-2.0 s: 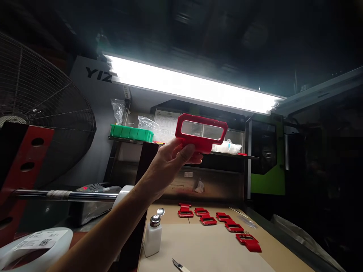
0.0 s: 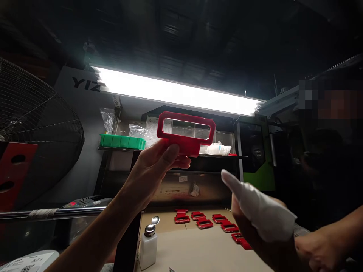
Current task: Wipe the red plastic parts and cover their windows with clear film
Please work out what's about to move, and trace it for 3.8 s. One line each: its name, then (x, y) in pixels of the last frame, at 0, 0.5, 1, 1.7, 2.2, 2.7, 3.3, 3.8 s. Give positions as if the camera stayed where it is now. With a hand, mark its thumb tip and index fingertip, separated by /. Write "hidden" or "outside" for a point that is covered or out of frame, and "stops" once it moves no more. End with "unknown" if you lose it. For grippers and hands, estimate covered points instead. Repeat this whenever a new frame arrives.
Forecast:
white wiping cloth: (262, 210) (253, 168) (246, 167) (253, 170) (247, 172) (241, 174) (245, 167) (243, 174)
right hand: (230, 206)/(221, 194) (228, 164)/(236, 173) (227, 165)/(232, 168) (227, 166)/(238, 174) unknown

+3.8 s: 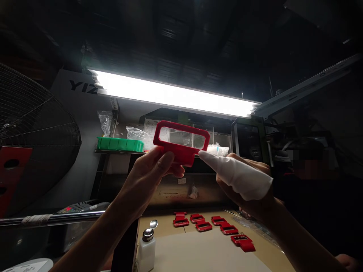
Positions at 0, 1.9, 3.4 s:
red plastic frame with window: (181, 142) (177, 152) outside
white wiping cloth: (239, 176) (218, 225) outside
left hand: (175, 152)/(184, 153) (171, 162)/(176, 166) outside
right hand: (214, 178)/(225, 180) (203, 238)/(200, 244) outside/(147, 270)

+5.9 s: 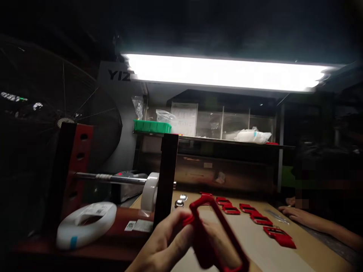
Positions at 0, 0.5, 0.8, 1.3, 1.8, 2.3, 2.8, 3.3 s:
red plastic frame with window: (213, 234) outside (104, 264) (118, 253) (137, 245) stops
left hand: (195, 222)/(202, 224) (99, 261)/outside (107, 237)/(103, 262) (120, 227)/(113, 251) (145, 225)/(138, 237) (148, 230)/(136, 239) stops
right hand: (195, 241)/(195, 243) (156, 213)/(155, 223) (145, 213)/(147, 226) (137, 233)/(145, 248) (134, 268)/outside (139, 268)/outside stops

